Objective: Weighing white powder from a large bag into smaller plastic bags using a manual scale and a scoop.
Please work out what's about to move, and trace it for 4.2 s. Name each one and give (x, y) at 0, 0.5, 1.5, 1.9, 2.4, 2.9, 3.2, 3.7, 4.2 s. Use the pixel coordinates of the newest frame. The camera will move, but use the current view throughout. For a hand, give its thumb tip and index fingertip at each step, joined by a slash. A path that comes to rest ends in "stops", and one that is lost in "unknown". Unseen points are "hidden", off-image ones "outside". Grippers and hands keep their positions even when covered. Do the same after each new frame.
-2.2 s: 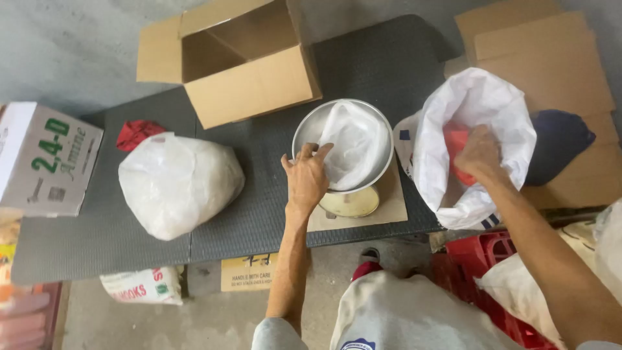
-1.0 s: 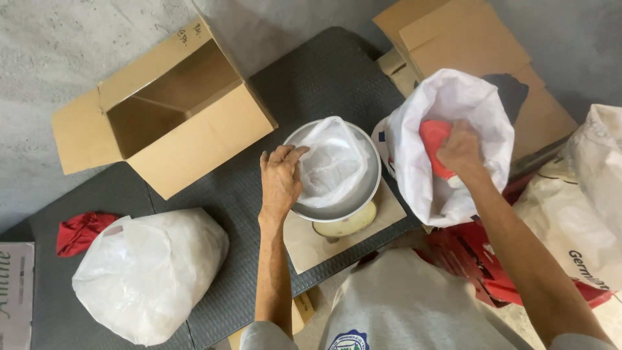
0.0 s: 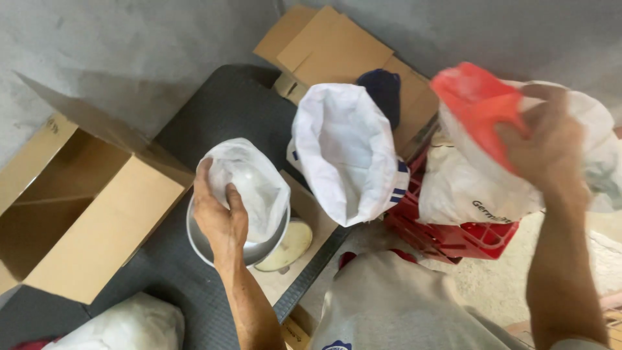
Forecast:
red plastic scoop: (483, 109) (497, 193) (515, 161) (498, 151) (526, 149) (549, 151) (536, 123) (378, 137) (246, 202)
small translucent plastic bag: (247, 187) (371, 122) (458, 100) (457, 99) (478, 91) (528, 91) (542, 90) (348, 121) (238, 202)
left hand: (228, 186)/(205, 159) (372, 120)/(363, 80) (447, 103)/(458, 54) (453, 97)/(461, 51) (466, 89)/(487, 41) (507, 84)/(549, 47) (517, 87)/(558, 49) (319, 135)/(313, 98) (213, 212)/(196, 190)
right hand: (501, 128)/(530, 92) (503, 212)/(494, 194) (517, 170)/(527, 134) (506, 157)/(519, 140) (537, 164)/(555, 142) (567, 176)/(595, 145) (545, 141)/(572, 108) (401, 143)/(399, 107) (259, 195)/(239, 183)

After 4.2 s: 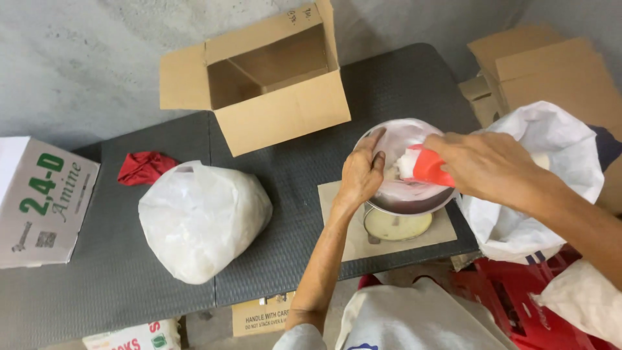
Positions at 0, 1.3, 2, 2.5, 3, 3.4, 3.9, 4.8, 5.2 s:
red plastic scoop: (430, 165) (421, 160) outside outside outside outside outside outside outside
left hand: (381, 155)/(381, 128) (371, 156)/(376, 130) (510, 170)/(529, 156) outside/(577, 207) (568, 259)/(556, 220) (586, 278)/(604, 240) outside/(598, 170) (602, 227)/(611, 221) (605, 235)/(614, 225)
right hand: (448, 167)/(436, 146) (449, 160)/(421, 139) outside outside outside outside outside outside outside

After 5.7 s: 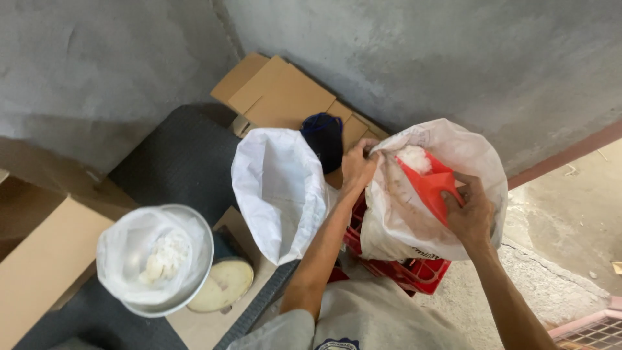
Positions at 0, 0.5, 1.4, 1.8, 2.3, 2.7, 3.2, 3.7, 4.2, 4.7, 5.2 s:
red plastic scoop: (431, 182) (440, 175) (224, 226) (149, 259) (128, 272) (115, 282) (133, 264) (204, 218) (439, 213) (454, 218) (421, 204)
small translucent plastic bag: (150, 256) (150, 256) (148, 257) (163, 242) (162, 244) (161, 244) (157, 243) (153, 247) stops
left hand: (377, 152)/(376, 142) (374, 148)/(372, 140) (141, 273)/(97, 277) (143, 271)/(138, 262) (144, 267)/(144, 255) (147, 265)/(143, 254) (146, 266)/(138, 253) (124, 284)/(92, 278) (313, 226)/(298, 205) (386, 234)/(364, 203) (384, 227)/(364, 194)
right hand: (442, 194)/(455, 176) (454, 190)/(464, 172) (251, 225)/(245, 203) (161, 251)/(146, 250) (128, 257)/(108, 267) (121, 269)/(101, 277) (145, 251)/(119, 258) (232, 217)/(221, 199) (455, 217)/(457, 199) (467, 217)/(468, 211) (434, 217)/(437, 206)

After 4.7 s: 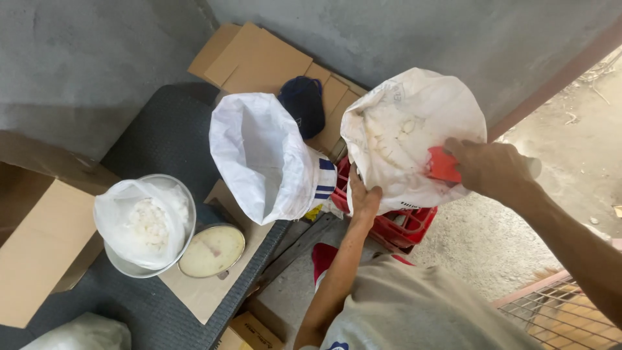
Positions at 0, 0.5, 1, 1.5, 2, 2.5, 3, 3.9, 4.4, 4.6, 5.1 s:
red plastic scoop: (444, 164) (411, 157) (422, 161) (401, 155) (391, 148) (398, 138) (430, 128) (323, 119) (156, 215) (121, 238) (102, 244)
small translucent plastic bag: (141, 224) (141, 224) (141, 224) (141, 224) (141, 224) (141, 224) (141, 224) (141, 224) (162, 220) stops
left hand: (378, 191)/(354, 164) (376, 185)/(353, 155) (375, 164)/(347, 147) (358, 166)/(358, 152) (365, 166)/(360, 141) (368, 144)/(346, 125) (358, 133)/(360, 121) (263, 176)/(248, 159) (128, 240)/(129, 235) (121, 241)/(125, 229) (117, 247)/(123, 232)
right hand: (457, 161)/(458, 155) (425, 167)/(428, 156) (436, 158)/(431, 145) (412, 161)/(414, 155) (404, 152)/(407, 141) (409, 141)/(414, 127) (450, 132)/(459, 118) (347, 120)/(351, 99) (175, 204)/(159, 194) (133, 231)/(116, 230) (92, 233)/(82, 237)

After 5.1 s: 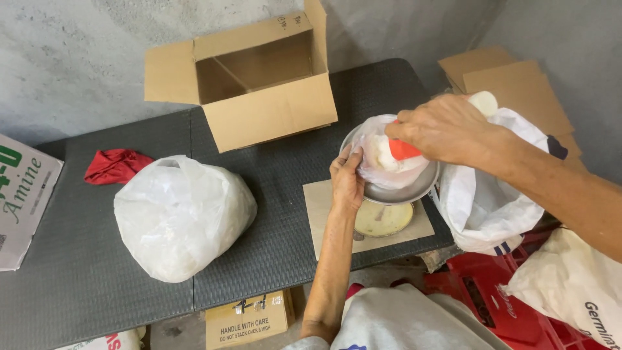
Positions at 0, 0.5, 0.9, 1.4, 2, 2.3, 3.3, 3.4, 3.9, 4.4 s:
red plastic scoop: (404, 146) (404, 152) (418, 145) (464, 144) outside outside outside outside outside outside
small translucent plastic bag: (387, 153) (386, 152) (391, 147) (392, 146) (403, 145) stops
left hand: (359, 149)/(360, 140) (360, 148)/(360, 135) (365, 148)/(364, 135) (367, 148)/(357, 132) (463, 162)/(457, 135) (621, 215)/outside (574, 257)/(573, 224) (570, 256)/(573, 224) (588, 256)/(577, 219) (595, 206)/(586, 204)
right hand: (412, 132)/(395, 128) (421, 139)/(398, 141) (433, 137)/(413, 130) (492, 149)/(490, 131) outside outside outside outside outside outside

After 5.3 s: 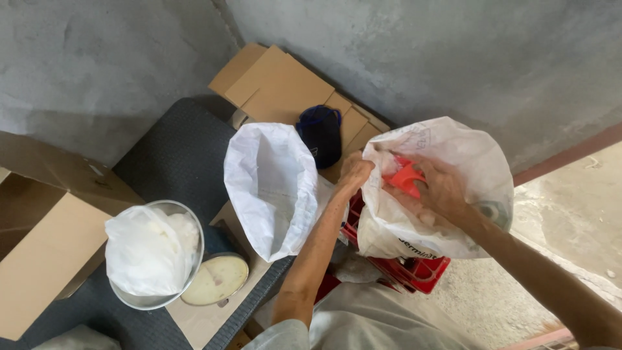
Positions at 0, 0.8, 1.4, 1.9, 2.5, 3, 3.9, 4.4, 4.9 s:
red plastic scoop: (404, 178) (416, 177) (450, 176) (468, 165) (426, 153) (271, 201) (166, 243) (95, 268) (76, 280)
small translucent plastic bag: (149, 250) (149, 250) (149, 250) (149, 250) (149, 250) (166, 232) (108, 273) (98, 278) (92, 282)
left hand: (370, 165)/(367, 162) (392, 164)/(393, 161) (383, 138)/(375, 122) (407, 169)/(404, 138) (355, 179)/(329, 155) (178, 227)/(170, 224) (98, 257)/(111, 237) (73, 272)/(75, 243) (66, 268)/(68, 239)
right hand: (416, 181)/(416, 165) (423, 177)/(427, 160) (469, 187)/(477, 171) (489, 175)/(499, 162) (451, 164)/(460, 147) (298, 205)/(305, 189) (180, 237)/(171, 223) (75, 259)/(76, 259) (74, 268)/(57, 265)

